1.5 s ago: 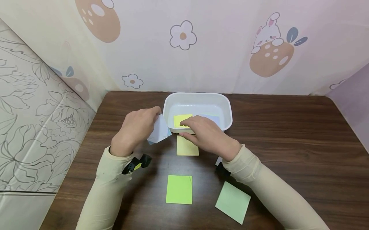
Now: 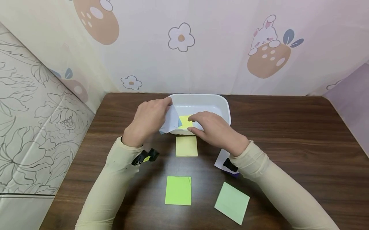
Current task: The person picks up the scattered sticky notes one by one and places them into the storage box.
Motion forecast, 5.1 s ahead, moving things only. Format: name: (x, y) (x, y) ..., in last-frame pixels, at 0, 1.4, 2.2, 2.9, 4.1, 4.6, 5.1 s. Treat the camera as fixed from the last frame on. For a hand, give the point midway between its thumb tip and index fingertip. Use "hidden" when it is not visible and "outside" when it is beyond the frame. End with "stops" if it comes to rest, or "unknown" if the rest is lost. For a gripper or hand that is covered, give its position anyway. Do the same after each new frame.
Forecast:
blue sticky note pad with white backing: (170, 121) (173, 117) (178, 114) (181, 118) (179, 121) stops
left hand: (173, 108) (179, 104) (186, 102) (188, 109) (189, 114) (190, 112) (190, 110)
right hand: (195, 126) (198, 119) (199, 117) (199, 117) (200, 118) stops

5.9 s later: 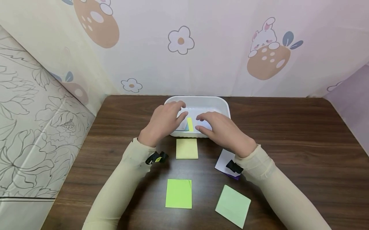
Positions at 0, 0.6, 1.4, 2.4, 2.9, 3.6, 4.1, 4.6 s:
left hand: (191, 111) (189, 116) (189, 120) (199, 130) (207, 136) (214, 143) (215, 147) (215, 147)
right hand: (202, 124) (201, 129) (201, 134) (206, 137) (216, 138) (230, 152) (232, 160) (232, 159)

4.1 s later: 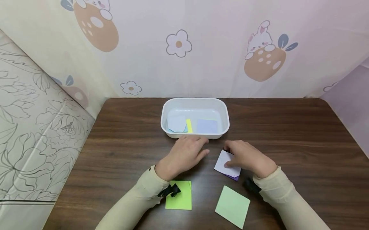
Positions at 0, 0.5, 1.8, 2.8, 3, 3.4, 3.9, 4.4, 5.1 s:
purple sticky note pad with white backing: (228, 165) (228, 164) (234, 155) (240, 149) (241, 148) (242, 146) (244, 143) (245, 140) (246, 138)
left hand: (214, 147) (213, 147) (216, 150) (222, 152) (223, 152) (225, 150) (227, 147) (228, 144) (226, 138)
right hand: (230, 160) (230, 160) (239, 147) (246, 142) (245, 141) (247, 139) (249, 135) (250, 132) (250, 130)

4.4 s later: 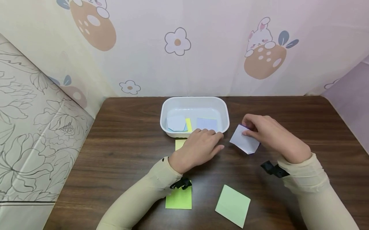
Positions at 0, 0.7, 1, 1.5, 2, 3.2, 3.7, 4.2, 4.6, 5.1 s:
purple sticky note pad with white backing: (245, 139) (246, 137) (246, 136) (243, 134) (240, 131) (232, 126) (228, 124) (225, 122) (222, 120) (218, 118)
left hand: (228, 143) (226, 137) (226, 135) (224, 133) (221, 131) (211, 127) (206, 126) (203, 123) (201, 122) (198, 119)
right hand: (250, 131) (251, 128) (251, 127) (247, 126) (244, 124) (236, 119) (233, 117) (229, 114) (226, 113) (222, 110)

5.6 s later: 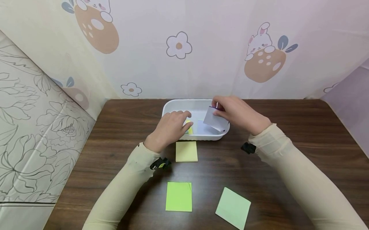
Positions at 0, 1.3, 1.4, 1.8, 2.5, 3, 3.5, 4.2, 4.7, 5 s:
purple sticky note pad with white backing: (216, 119) (208, 125) stops
left hand: (197, 121) (195, 121) (194, 121) (194, 121) (194, 122) (195, 121) (196, 122) (197, 127) (200, 132) (201, 134)
right hand: (220, 112) (210, 119) (210, 119) (211, 119) (208, 121) (206, 116) (206, 118) (207, 123) (208, 130) (208, 134)

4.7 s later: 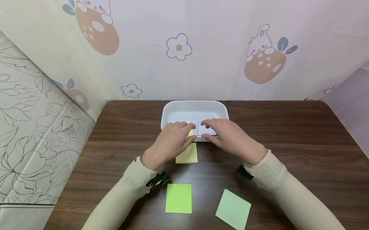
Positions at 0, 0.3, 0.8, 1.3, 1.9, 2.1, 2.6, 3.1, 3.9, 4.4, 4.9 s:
left hand: (200, 133) (201, 135) (203, 140) (202, 143) (203, 149) (201, 151) (193, 156) (189, 156) (191, 158) (191, 152) (190, 150)
right hand: (208, 131) (207, 136) (208, 143) (208, 148) (208, 150) stops

